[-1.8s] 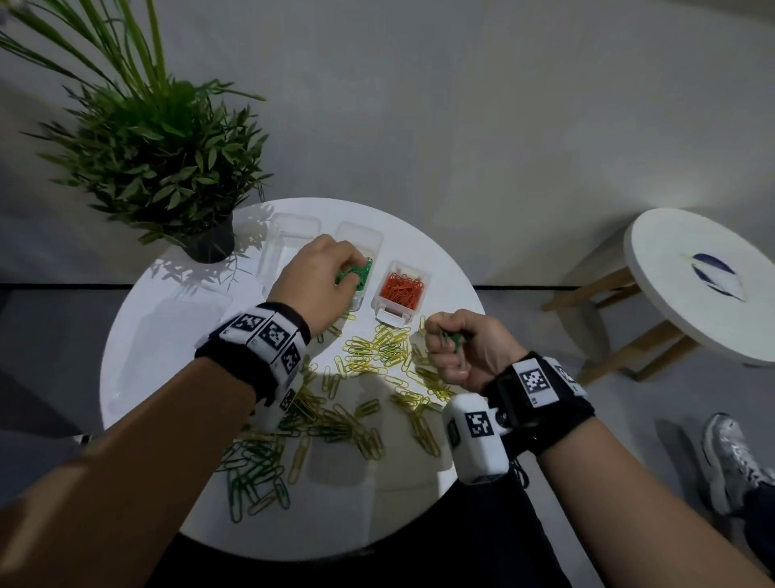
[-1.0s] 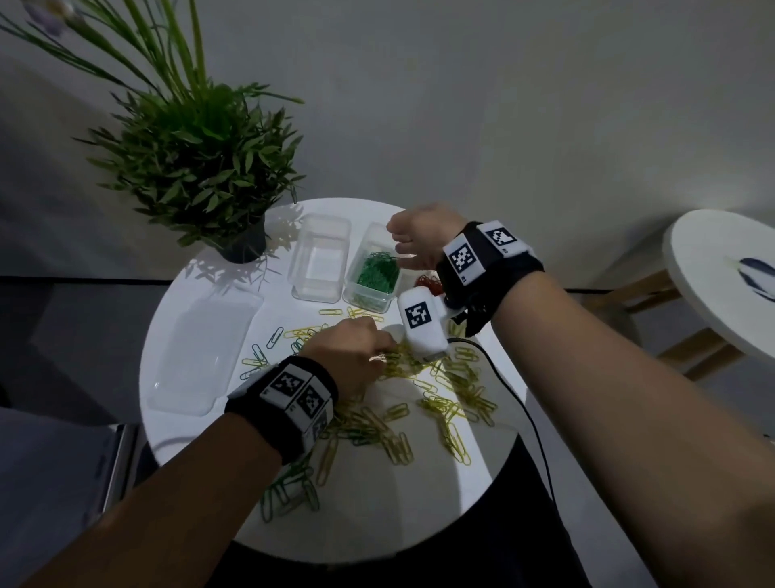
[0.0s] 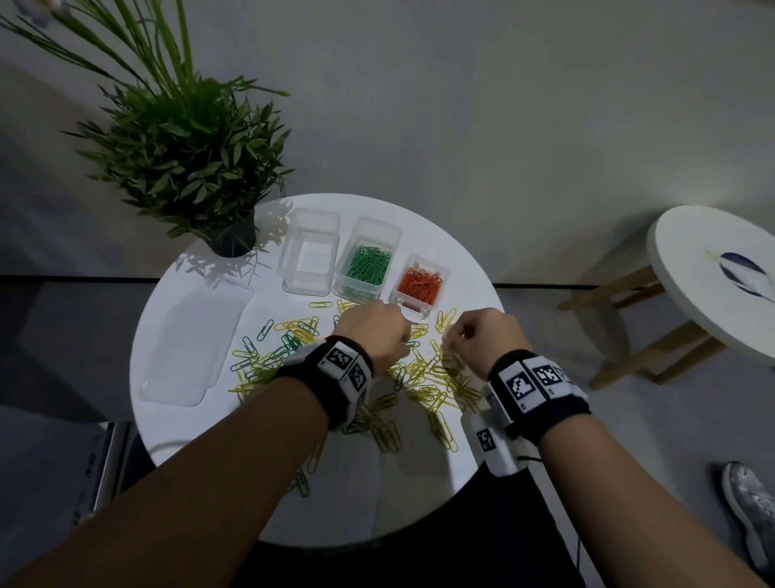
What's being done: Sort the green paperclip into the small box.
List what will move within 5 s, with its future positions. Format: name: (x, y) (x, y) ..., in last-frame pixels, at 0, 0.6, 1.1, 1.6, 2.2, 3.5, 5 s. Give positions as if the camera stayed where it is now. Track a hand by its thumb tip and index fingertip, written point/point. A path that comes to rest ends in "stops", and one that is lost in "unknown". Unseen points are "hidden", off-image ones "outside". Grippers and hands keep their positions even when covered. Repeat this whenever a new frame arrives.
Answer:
left hand: (408, 340)/(406, 338) (375, 348)/(384, 351) (371, 364)/(383, 351) (374, 343)/(372, 350) (284, 381)/(293, 390) (311, 365)/(301, 394) (256, 325)/(252, 328)
right hand: (453, 333)/(450, 342) (403, 383)/(389, 376) (402, 384)/(395, 373) (438, 354)/(410, 361) (349, 434)/(351, 414) (385, 349)/(399, 369) (338, 334)/(340, 331)

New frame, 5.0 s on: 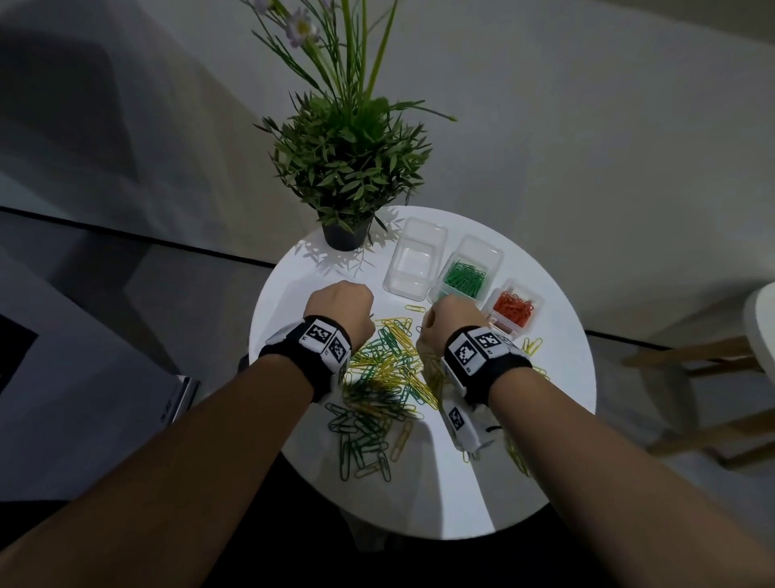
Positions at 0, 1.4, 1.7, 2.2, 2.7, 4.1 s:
bunch of green paperclips: hidden hidden hidden (337, 328) (364, 337) (417, 331)
left hand: (361, 315)/(358, 317) (359, 324)/(355, 330) (359, 313)/(357, 329) (355, 289)/(355, 311) (372, 338)/(389, 321) (397, 249)/(453, 313)
right hand: (427, 338)/(429, 336) (425, 321)/(429, 328) (434, 332)/(426, 319) (398, 335)/(396, 328) (434, 327)/(433, 336) (424, 311)/(415, 305)

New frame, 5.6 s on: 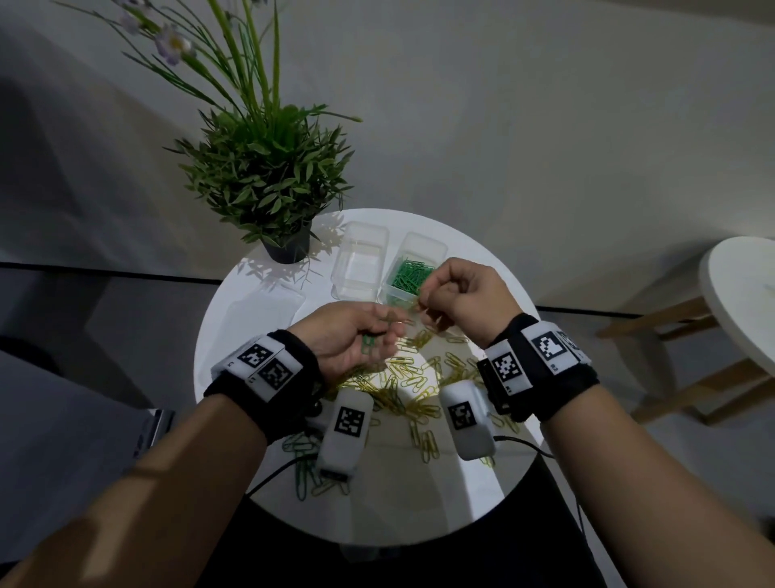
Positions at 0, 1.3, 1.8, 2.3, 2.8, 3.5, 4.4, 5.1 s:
bunch of green paperclips: (369, 342) hidden hidden hidden hidden hidden (310, 379) hidden
left hand: (384, 329)/(404, 319) (373, 400)/(380, 389) (371, 378)/(385, 377) (368, 379)/(377, 382) (362, 382)/(367, 387) (327, 395)/(326, 398) (301, 352)/(287, 372) (279, 371)/(295, 361)
right hand: (430, 302)/(427, 298) (424, 388)/(419, 390) (430, 384)/(424, 376) (471, 393)/(459, 381) (444, 393)/(431, 393) (383, 388)/(377, 394) (393, 358)/(373, 360) (318, 359)/(312, 337)

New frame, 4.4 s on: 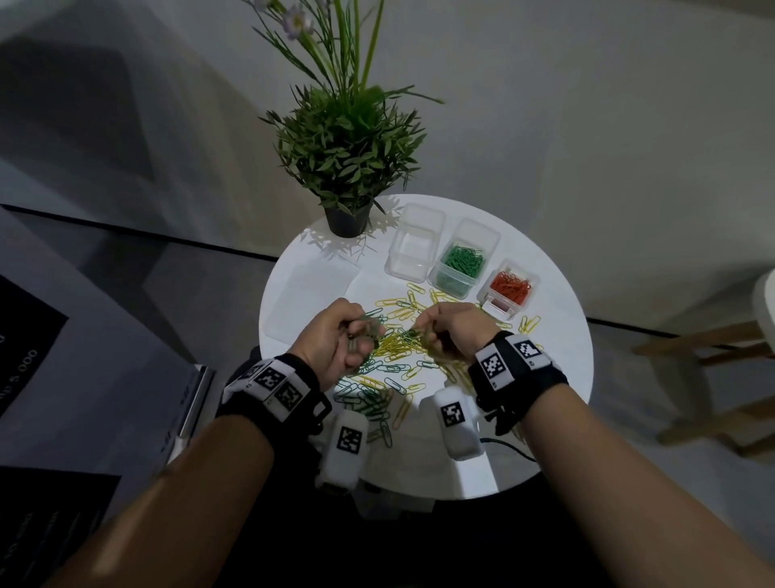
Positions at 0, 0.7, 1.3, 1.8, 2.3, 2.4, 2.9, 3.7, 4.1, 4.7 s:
left hand: (360, 313)/(349, 327) (338, 328)/(355, 319) (353, 292)/(364, 299) (359, 318)/(355, 320) (367, 291)/(356, 317) (362, 305)/(356, 326) (369, 308)/(358, 327) (441, 324)/(424, 351) (436, 364)/(417, 367) (398, 300)/(393, 305)
right hand: (439, 332)/(423, 330) (370, 325)/(365, 304) (420, 321)/(410, 327) (436, 314)/(433, 309) (400, 325)/(392, 327) (391, 345)/(377, 333) (410, 323)/(412, 326) (443, 314)/(452, 322) (459, 323)/(444, 314) (445, 309)/(440, 314)

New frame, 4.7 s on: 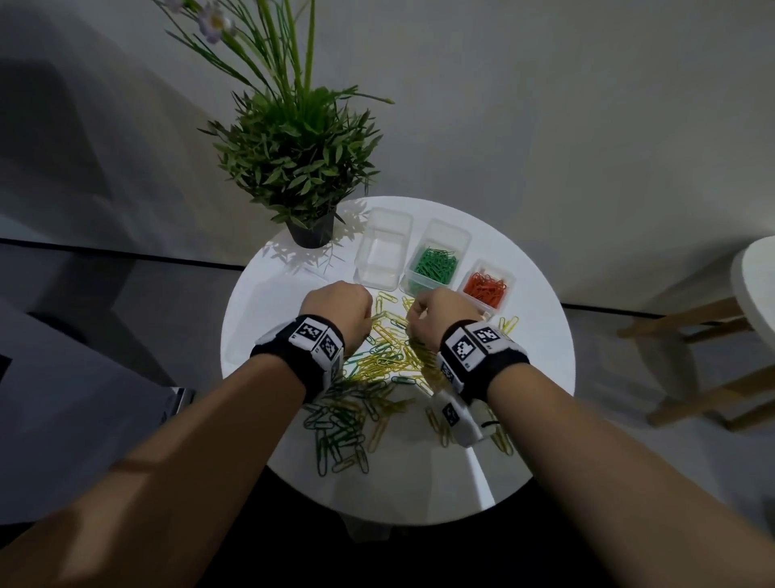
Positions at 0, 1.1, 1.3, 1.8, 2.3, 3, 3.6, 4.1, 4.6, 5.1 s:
left hand: (368, 313)/(364, 318) (359, 322)/(368, 308) (364, 322)/(368, 320) (352, 310)/(345, 326) (362, 314)/(364, 307) (361, 330)/(364, 334) (345, 283)/(336, 296) (422, 237)/(441, 232) (437, 249)/(452, 246) (349, 352)/(351, 346)
right hand: (419, 318)/(414, 324) (404, 321)/(399, 319) (403, 325)/(401, 321) (397, 334)/(404, 333) (424, 300)/(425, 297) (437, 234)/(432, 233) (393, 343)/(382, 345) (425, 350)/(417, 354) (467, 339)/(461, 334) (424, 331)/(409, 332)

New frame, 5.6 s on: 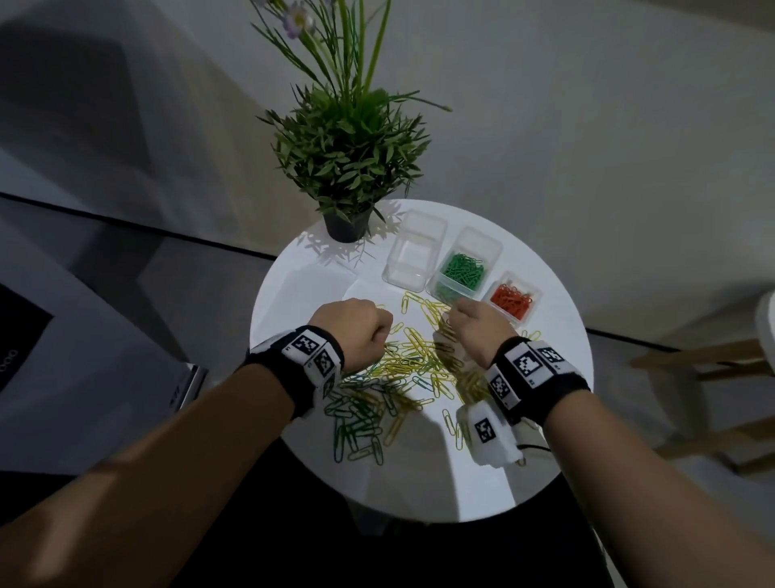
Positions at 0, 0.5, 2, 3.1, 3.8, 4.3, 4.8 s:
left hand: (376, 338)/(376, 341) (380, 341)/(381, 341) (431, 333)/(424, 346) (418, 351)/(416, 351) (434, 338)/(432, 340) (419, 337)/(406, 333) (392, 326)/(391, 329)
right hand: (451, 311)/(452, 327) (436, 333)/(422, 342) (471, 357)/(486, 371) (470, 354)/(463, 362) (483, 350)/(462, 350) (451, 335)/(443, 335) (444, 347)/(438, 345)

